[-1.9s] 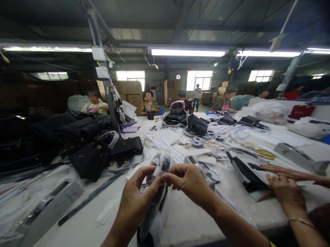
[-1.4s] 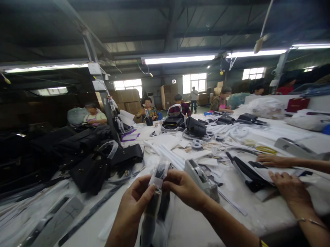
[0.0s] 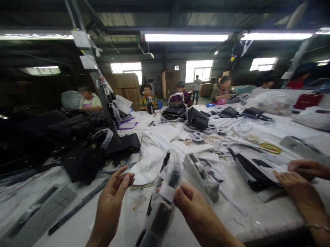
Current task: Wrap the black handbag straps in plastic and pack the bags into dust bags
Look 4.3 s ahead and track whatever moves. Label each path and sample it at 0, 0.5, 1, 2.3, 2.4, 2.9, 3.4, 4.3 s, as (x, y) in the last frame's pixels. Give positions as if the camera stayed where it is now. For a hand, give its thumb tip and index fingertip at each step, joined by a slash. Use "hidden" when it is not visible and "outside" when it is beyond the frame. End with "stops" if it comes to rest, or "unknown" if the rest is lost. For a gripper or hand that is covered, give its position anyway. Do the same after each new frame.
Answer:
brown hang tag with string: (138, 200) (138, 200) hidden (140, 183) (147, 176) (169, 179) (178, 205) outside
left hand: (129, 176)/(126, 168) (147, 157)/(146, 159) (150, 191)/(148, 191) (137, 151)/(142, 148) (141, 153)/(144, 150) (153, 150)/(156, 146) (162, 161)/(164, 154) (180, 214)/(180, 191)

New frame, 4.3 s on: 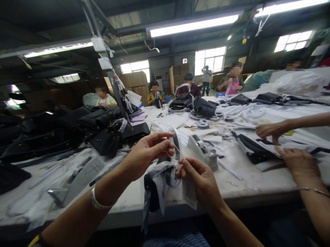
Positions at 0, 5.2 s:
right hand: (183, 162)/(179, 164) (177, 164)/(171, 158)

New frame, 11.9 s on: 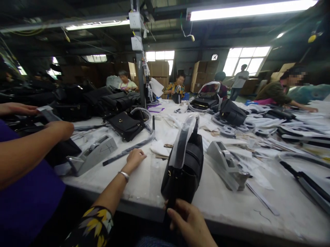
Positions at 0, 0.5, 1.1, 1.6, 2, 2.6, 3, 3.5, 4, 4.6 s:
black handbag with wrapped handle: (183, 167) (183, 168) (183, 167) (182, 167) (181, 168) (181, 167) (182, 167) (183, 161) (181, 160) (180, 164)
clear plastic strap sleeve: hidden hidden (143, 183) (149, 225) (144, 241) (145, 244) (153, 237) (166, 206) (164, 205) (168, 197)
left hand: (146, 153)/(144, 151) (145, 157)/(143, 153) (148, 175)/(148, 176) (154, 213)/(154, 207) (148, 235)/(145, 227) (149, 238)/(147, 222) (161, 206)/(160, 200) (167, 180)/(166, 175) (165, 190)/(166, 186) (166, 212)/(172, 201)
right hand: (166, 207)/(165, 213) (164, 209)/(158, 208) (165, 211)/(159, 209) (164, 215)/(159, 213) (166, 209)/(167, 218) (165, 208)/(165, 216) (176, 202)/(171, 199) (171, 185)/(169, 186) (169, 180)/(169, 189) (169, 182)/(171, 199)

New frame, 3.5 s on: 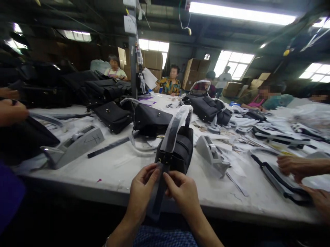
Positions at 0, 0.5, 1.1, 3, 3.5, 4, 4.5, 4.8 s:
clear plastic strap sleeve: (157, 193) (156, 193) (160, 185) hidden (155, 191) (159, 192) (164, 192) (163, 192)
left hand: (159, 170)/(158, 166) (157, 180)/(157, 176) (157, 200)/(163, 189) unknown
right hand: (163, 174)/(161, 176) (162, 169)/(161, 179) (161, 172)/(163, 187) (207, 181)/(204, 185) (160, 182)/(160, 194) (159, 182)/(155, 184) (157, 198)/(154, 195) (163, 205)/(157, 193)

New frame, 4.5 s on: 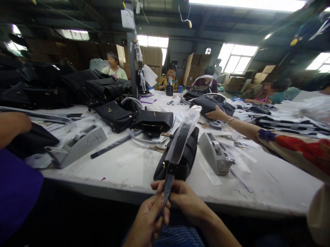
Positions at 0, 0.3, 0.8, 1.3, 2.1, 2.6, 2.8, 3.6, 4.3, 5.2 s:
black handbag with wrapped handle: (178, 155) (176, 156) (177, 162) (182, 154) (179, 153) (181, 153) (181, 154) (182, 154) stops
clear plastic strap sleeve: (167, 189) (167, 189) (172, 196) hidden hidden hidden hidden hidden hidden hidden
clear plastic strap sleeve: hidden hidden hidden hidden hidden hidden (144, 148) (150, 205) (135, 236) (144, 225)
left hand: (166, 191)/(170, 207) (163, 190)/(169, 206) (162, 184)/(169, 193) (157, 172)/(149, 154) (142, 146)/(140, 144) (140, 146)/(137, 144) (141, 147)/(139, 145) (159, 189)/(157, 185) (151, 207)/(152, 196) (159, 195)/(159, 190)
right hand: (160, 195)/(157, 193) (167, 202)/(160, 190) (196, 73)/(187, 92) (195, 79)/(193, 89) (172, 177)/(171, 177) (166, 180)/(163, 184) (165, 181)/(161, 182) (163, 186)/(163, 190) (171, 176)/(166, 176) (167, 180)/(162, 181)

